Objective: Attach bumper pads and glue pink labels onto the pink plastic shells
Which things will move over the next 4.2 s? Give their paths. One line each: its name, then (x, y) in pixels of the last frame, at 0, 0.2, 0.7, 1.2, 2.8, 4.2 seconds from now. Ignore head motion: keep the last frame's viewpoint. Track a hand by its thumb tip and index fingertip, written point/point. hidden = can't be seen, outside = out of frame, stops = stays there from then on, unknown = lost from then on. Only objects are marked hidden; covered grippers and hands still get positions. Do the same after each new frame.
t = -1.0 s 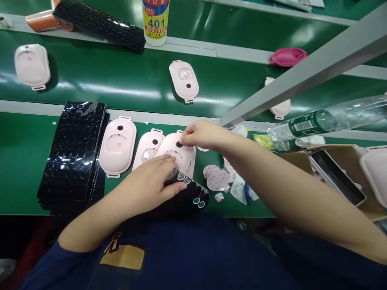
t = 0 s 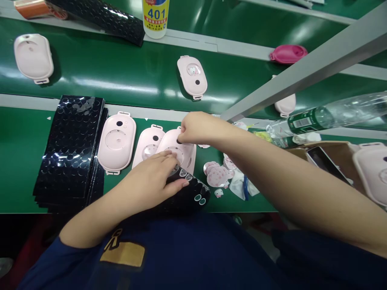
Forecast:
black sheet of bumper pads: (185, 193) (184, 193) (135, 191) (101, 191) (91, 198) hidden
pink plastic shell: (176, 151) (176, 151) (173, 156) (170, 159) stops
round pink label: hidden hidden hidden (211, 169) (172, 156) (174, 155)
left hand: (186, 180)/(178, 169) (182, 182)/(176, 168) (121, 178)/(121, 165) (90, 182)/(85, 169) (69, 193)/(59, 180) unknown
right hand: (182, 140)/(187, 140) (180, 134)/(191, 134) (188, 159)/(193, 163) (217, 184)/(208, 177) (171, 183)/(173, 159) (223, 176)/(214, 169)

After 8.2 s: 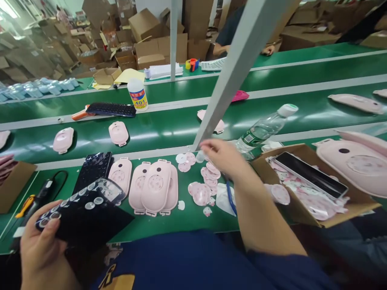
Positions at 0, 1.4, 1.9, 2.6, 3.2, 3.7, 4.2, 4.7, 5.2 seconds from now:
black sheet of bumper pads: (85, 214) (77, 227) (87, 215) (86, 213) (86, 219) (106, 202) (123, 210) (120, 194) (105, 191)
pink plastic shell: (157, 185) (158, 133) (153, 135) stops
pink plastic shell: (172, 190) (172, 190) (172, 190) (167, 178) (117, 141) (120, 137) stops
round pink label: (156, 182) (157, 130) (154, 133) (154, 133) (154, 133) (154, 133) (154, 133) hidden hidden
left hand: (61, 212)/(59, 203) (49, 226)/(51, 214) (64, 211)/(63, 202) (62, 212)/(64, 201) (60, 217)/(64, 206) (93, 202)/(90, 189) (121, 199)/(120, 192) (102, 184)/(103, 180) (89, 186)/(91, 184)
right hand: (202, 147)/(199, 146) (162, 130)/(163, 132) (169, 159)/(168, 157) (169, 190)/(176, 185) (120, 140)/(120, 140) (133, 156)/(130, 153) (138, 189)/(133, 189) (143, 124)/(141, 123) (141, 119)/(144, 118)

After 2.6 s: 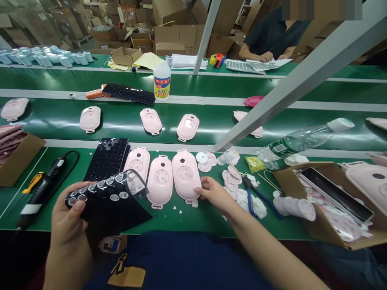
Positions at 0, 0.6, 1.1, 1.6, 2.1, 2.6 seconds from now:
black sheet of bumper pads: (110, 202) (110, 209) (131, 193) (153, 205) (142, 185) (126, 180)
pink plastic shell: (186, 175) (135, 128) (140, 124) stops
left hand: (88, 199)/(85, 186) (83, 204)/(85, 191) (117, 191)/(114, 177) (152, 193)/(149, 185) (125, 172)/(123, 167) (110, 172)/(110, 170)
right hand: (191, 188)/(197, 184) (139, 127)/(139, 128) (157, 147)/(153, 143) (170, 184)/(165, 184) (171, 113)/(169, 112) (160, 108)/(162, 108)

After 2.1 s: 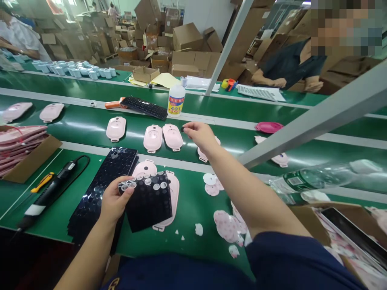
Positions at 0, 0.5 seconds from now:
black sheet of bumper pads: (147, 201) (132, 193)
left hand: (132, 185)/(131, 179) (118, 183)/(118, 180)
right hand: (184, 131)/(182, 130) (172, 123)/(174, 123)

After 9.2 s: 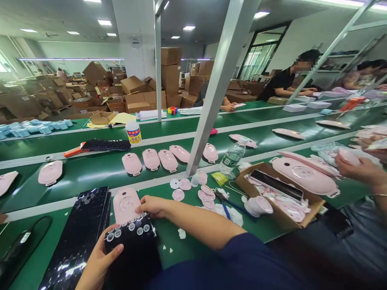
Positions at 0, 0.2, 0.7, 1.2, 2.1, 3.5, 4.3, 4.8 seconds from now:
black sheet of bumper pads: (132, 254) (128, 256) (103, 264) outside (132, 242) (128, 246) (116, 221) (102, 231)
pink plastic shell: (126, 206) (128, 206) (117, 211) stops
pink plastic shell: (131, 164) (131, 164) (131, 164) (132, 170) (153, 225) stops
round pink label: hidden hidden hidden hidden (200, 219) hidden (153, 219) (153, 219)
left hand: (123, 239)/(117, 226) (120, 238)/(115, 226) (96, 255)/(92, 243) (81, 288)/(73, 266) (121, 248)/(104, 233) (121, 247)/(107, 228) (104, 240)/(68, 227) unknown
right hand: (133, 214)/(138, 206) (131, 213)/(137, 203) (131, 194)/(133, 193) (132, 172)/(136, 171) (203, 230)/(197, 222) (160, 242)/(155, 210) (200, 233)/(191, 214) (190, 242)/(184, 239)

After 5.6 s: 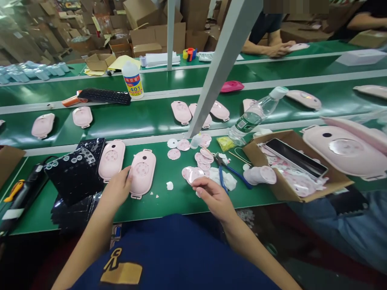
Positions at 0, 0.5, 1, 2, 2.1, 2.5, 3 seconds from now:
pink plastic shell: (142, 172) (146, 174) (156, 180) (145, 212) (146, 209) (149, 183) (145, 186)
round pink label: (142, 168) (147, 174) (158, 188) (157, 213) (156, 206) (152, 189) (148, 191)
left hand: (132, 175)/(132, 168) (143, 173)/(139, 168) (151, 188)/(146, 176) (144, 190)/(163, 189) (143, 197)/(163, 184) (145, 195)/(143, 168) (146, 193)/(141, 175)
right hand: (196, 188)/(192, 187) (181, 199)/(178, 196) (164, 185)/(170, 158) (162, 202)/(138, 208) (159, 191)/(136, 189) (159, 186)/(172, 153) (154, 189)/(160, 159)

